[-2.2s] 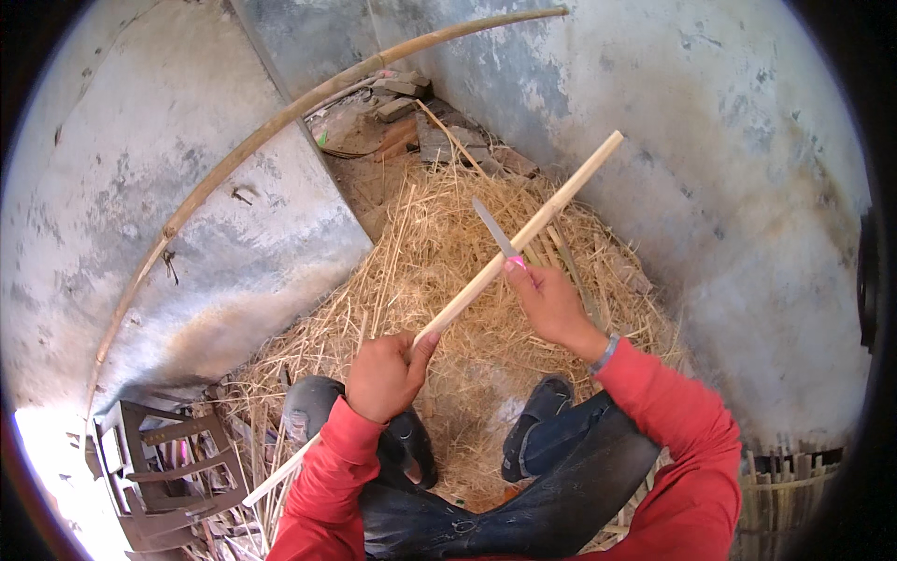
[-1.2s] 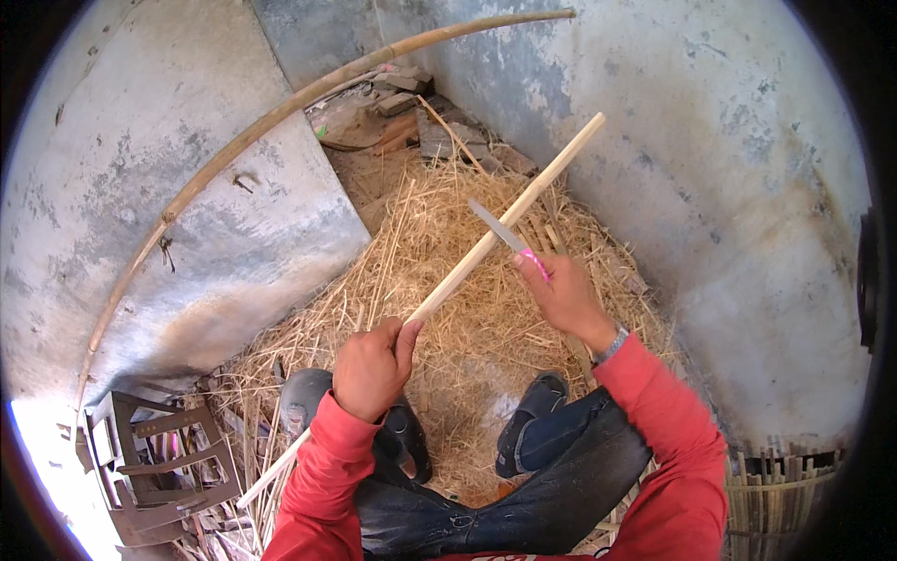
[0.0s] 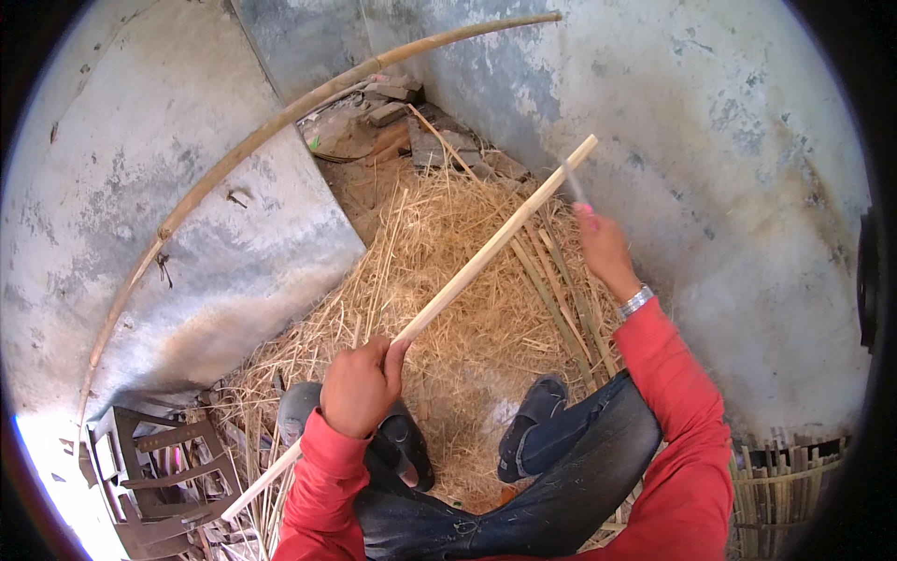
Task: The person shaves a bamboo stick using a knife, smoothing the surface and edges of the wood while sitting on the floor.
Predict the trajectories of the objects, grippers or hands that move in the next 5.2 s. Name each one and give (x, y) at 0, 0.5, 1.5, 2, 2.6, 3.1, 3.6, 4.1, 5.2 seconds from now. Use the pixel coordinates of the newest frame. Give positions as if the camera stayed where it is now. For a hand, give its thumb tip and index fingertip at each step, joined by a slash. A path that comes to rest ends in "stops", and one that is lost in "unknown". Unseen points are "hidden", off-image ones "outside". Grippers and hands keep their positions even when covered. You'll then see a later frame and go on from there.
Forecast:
knife with pink handle: (579, 196) (555, 208) (513, 233) (617, 212) hidden hidden (580, 221) (519, 226) (596, 445)
wide pale bamboo strip: (437, 304) (445, 294) (448, 297) (473, 315) (563, 281) hidden hidden hidden hidden
thin bamboo strip: hidden hidden hidden hidden hidden (342, 408) (360, 288) (466, 280) (552, 421)
left hand: (397, 342)/(385, 363) (399, 335)/(394, 373) (406, 336)/(401, 374) (426, 370)/(415, 371) (269, 393)/(246, 390) (335, 464)/(331, 463) (346, 382)/(359, 379) (423, 352)/(459, 350) (482, 506)/(484, 477)
right hand: (570, 213)/(578, 246) (558, 226)/(553, 258) (513, 245)/(521, 264) (585, 213)/(588, 222) (671, 352)/(667, 347) (643, 362)/(641, 364) (551, 225)/(543, 221) (481, 252)/(486, 252) (591, 463)/(586, 460)

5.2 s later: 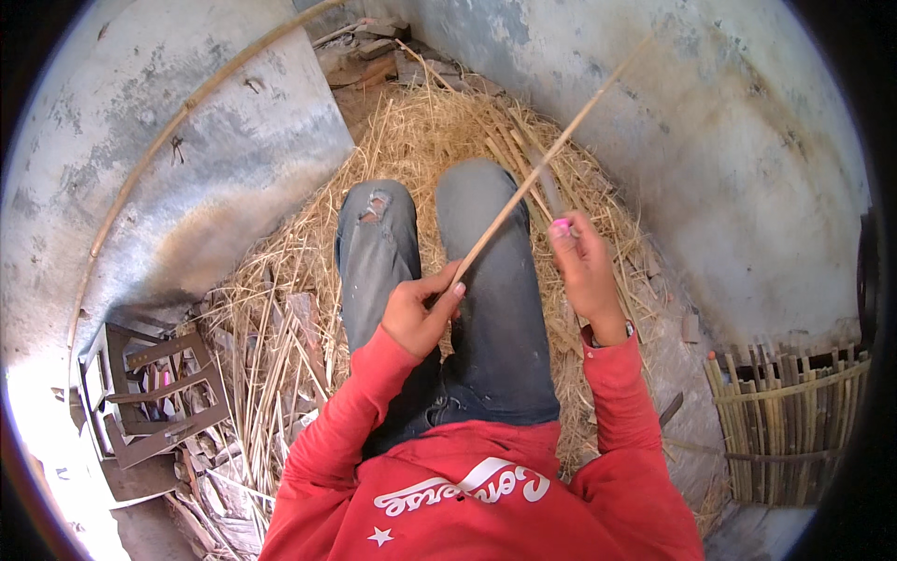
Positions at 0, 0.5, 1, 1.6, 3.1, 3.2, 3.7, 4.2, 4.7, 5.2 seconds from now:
knife with pink handle: (558, 213) (491, 261) (475, 260) (511, 196) (601, 110) (620, 105) (657, 104) (580, 100) (562, 166) (538, 166)
thin bamboo strip: (516, 199) (512, 196) (498, 190) (485, 194) (467, 227) (471, 229) (460, 233) (453, 218) (459, 255) (454, 260)
left hand: (459, 294)/(461, 269) (457, 295)/(455, 274) (434, 318)/(431, 294) (418, 336)/(413, 312) (337, 398)/(338, 385) (337, 396)/(339, 383) (330, 402)/(338, 389) (352, 359)/(351, 329) (421, 303)/(438, 301) (410, 304)/(434, 312)
right hand: (555, 226)/(553, 239) (487, 270)/(518, 288) (474, 267)/(512, 280) (508, 191)/(537, 219) (589, 108)/(600, 133) (598, 103)/(607, 127) (650, 104)/(657, 122) (553, 110)/(553, 126) (551, 171)/(549, 171) (544, 181)/(537, 148)

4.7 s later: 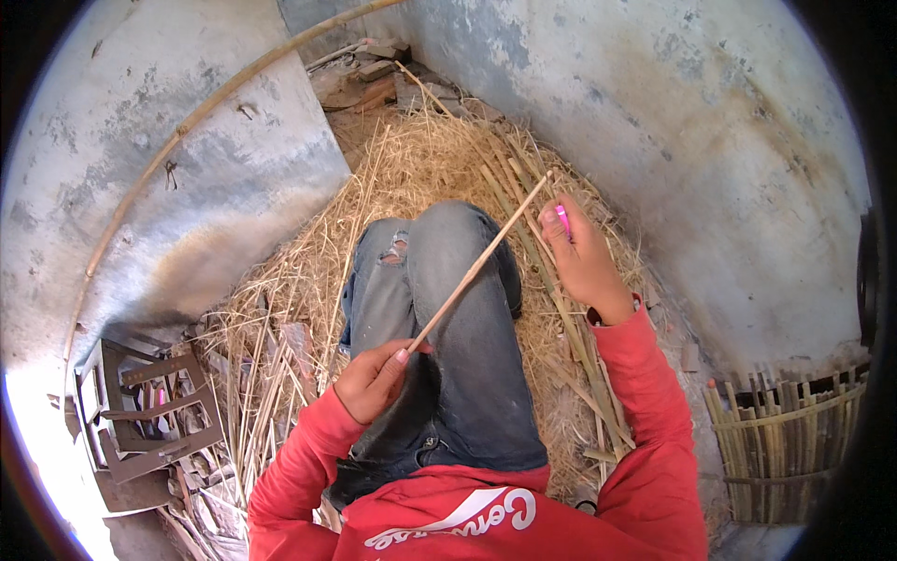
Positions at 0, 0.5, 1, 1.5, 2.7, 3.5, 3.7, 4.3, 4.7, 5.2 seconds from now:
knife with pink handle: (559, 208) (533, 206) (537, 196) (502, 231) (482, 246) (468, 263) (496, 215) (453, 286) (464, 271) (540, 250)
left hand: (407, 352)/(426, 348) (396, 353)/(422, 357) (398, 351)/(422, 354) (397, 350)/(423, 354) (405, 362)/(410, 340) (397, 351)/(423, 355) (404, 351)/(431, 355) (405, 358)/(420, 345) (405, 359)/(419, 346) (402, 359)/(427, 359)
right hand: (547, 214)/(545, 211) (540, 223)/(533, 187) (531, 230)/(522, 189) (517, 251)/(508, 213) (517, 249)/(508, 217) (488, 278)/(474, 257) (505, 256)/(495, 226) (485, 288)/(468, 258) (487, 291)/(473, 254) (529, 260)/(541, 271)

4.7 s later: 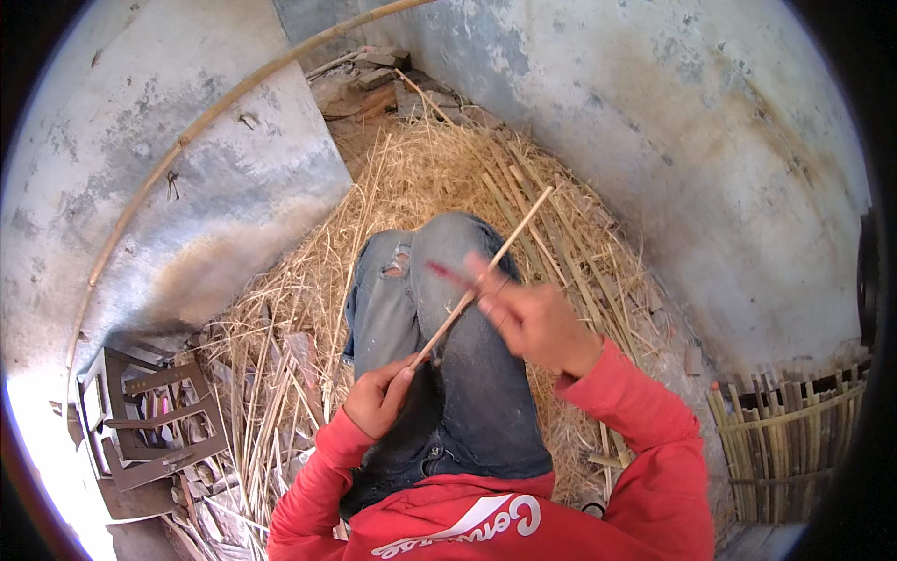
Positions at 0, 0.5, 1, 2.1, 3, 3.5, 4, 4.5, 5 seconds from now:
knife with pink handle: (468, 283) (543, 261) (491, 280) (494, 238) (546, 202) (528, 223) (558, 193) (532, 222) (520, 205)
thin bamboo strip: (448, 321) (452, 315) (452, 315) (448, 307) (451, 315) (445, 321) (439, 316) (437, 317) (430, 322)
left hand: (410, 371)/(424, 357) (407, 371)/(433, 371) (406, 373)/(431, 371) (401, 370)/(432, 378) (397, 383)/(419, 383) (395, 392)/(417, 393) (389, 388)/(411, 390) (382, 387)/(412, 402) (377, 391)/(408, 408)
right hand: (491, 303)/(477, 266) (533, 272)/(545, 282) (495, 288)/(521, 294) (506, 237)/(531, 253) (543, 208)/(559, 227) (524, 240)/(546, 254) (548, 200)/(564, 225) (530, 227)/(546, 251) (513, 222)/(538, 242)

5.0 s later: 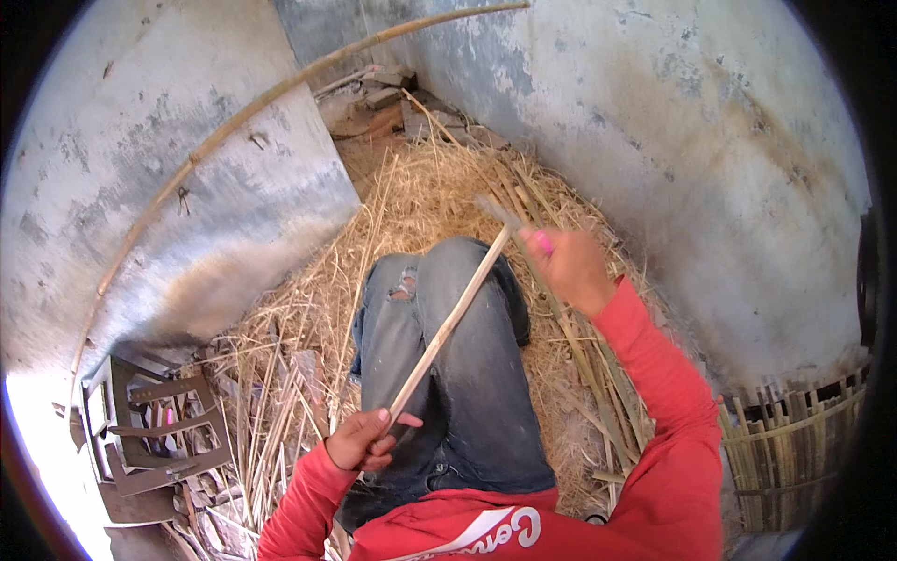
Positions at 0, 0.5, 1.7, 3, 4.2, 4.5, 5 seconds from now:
knife with pink handle: (523, 230) (536, 230) (541, 239) (491, 304) (564, 191) (504, 246) (472, 318)
thin bamboo strip: (436, 344) (440, 346) (443, 343) (451, 333) (444, 338) (446, 333) (445, 342)
left hand: (384, 409)/(414, 425) (387, 411)/(411, 417) (398, 418)/(394, 404) (414, 401)/(421, 387) (402, 413)/(420, 409) stops
right hand: (515, 247)/(540, 265) (532, 236)/(551, 258) (553, 250)/(549, 268) (501, 310)/(507, 332) (562, 204)/(575, 229) (484, 266)/(521, 271) (475, 320)/(506, 328)

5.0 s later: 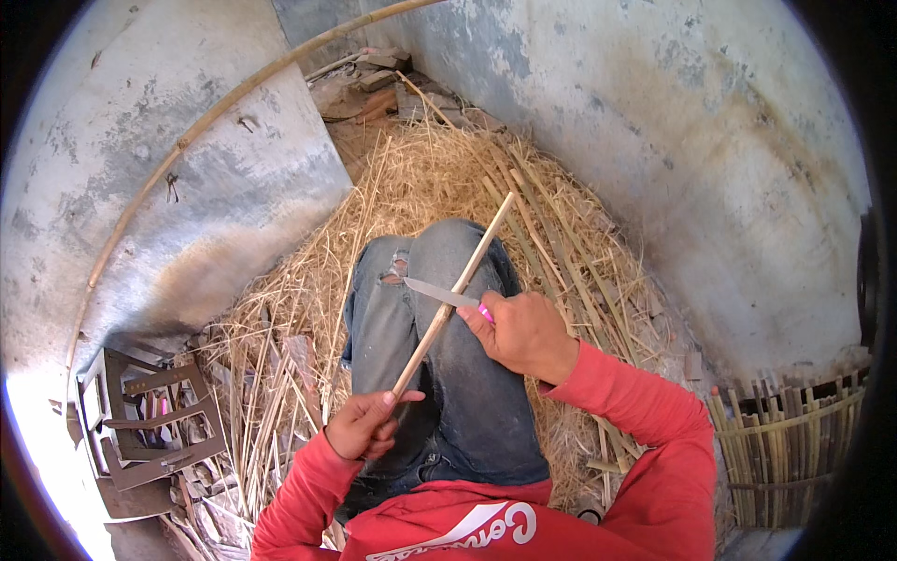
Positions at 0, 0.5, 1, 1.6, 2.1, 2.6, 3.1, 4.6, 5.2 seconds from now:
knife with pink handle: (464, 302) (578, 187) (476, 283) (489, 238) (524, 207) (481, 249) (471, 271) (504, 207) (460, 274)
thin bamboo strip: (436, 327) (427, 331) (427, 330) (428, 315) (428, 318) (428, 320) (430, 315) (445, 308) (435, 306)
left hand: (387, 394)/(415, 398) (373, 411)/(401, 412) (380, 404)/(407, 407) (387, 394)/(410, 391) (382, 402)/(403, 401) (383, 400)/(404, 400) (385, 395)/(410, 393) (408, 378)/(417, 364) (399, 374)/(425, 376)
right hand: (467, 303)/(499, 313) (572, 186)/(586, 213) (476, 292)/(510, 302) (488, 253)/(522, 258) (528, 210)/(544, 228) (492, 249)/(500, 263) (489, 261)/(494, 277) (512, 224)/(523, 247) (478, 269)/(494, 283)

